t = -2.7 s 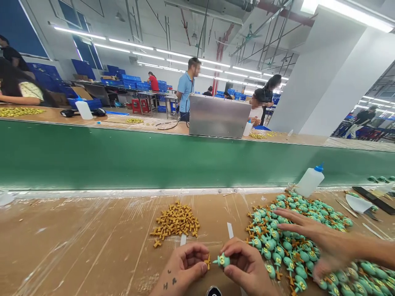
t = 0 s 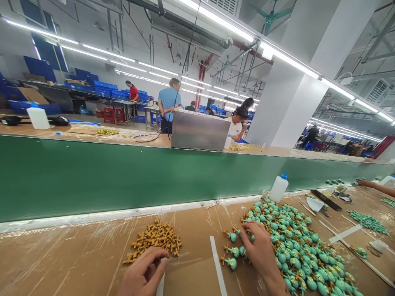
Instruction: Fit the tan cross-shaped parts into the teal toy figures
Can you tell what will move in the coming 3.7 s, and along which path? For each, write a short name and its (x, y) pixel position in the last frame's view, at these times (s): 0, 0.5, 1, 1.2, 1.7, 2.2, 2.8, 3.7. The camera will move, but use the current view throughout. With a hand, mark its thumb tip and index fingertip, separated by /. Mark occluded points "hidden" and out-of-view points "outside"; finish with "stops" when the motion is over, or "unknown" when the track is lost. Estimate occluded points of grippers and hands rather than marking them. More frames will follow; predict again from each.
teal toy figure: hidden hidden outside outside (199, 291) outside outside (197, 285)
right hand: (242, 231)/(240, 229) (208, 283)/(204, 282) (203, 290)/(200, 295) outside outside/(190, 293) outside outside/(256, 246) (212, 293)/(207, 281)

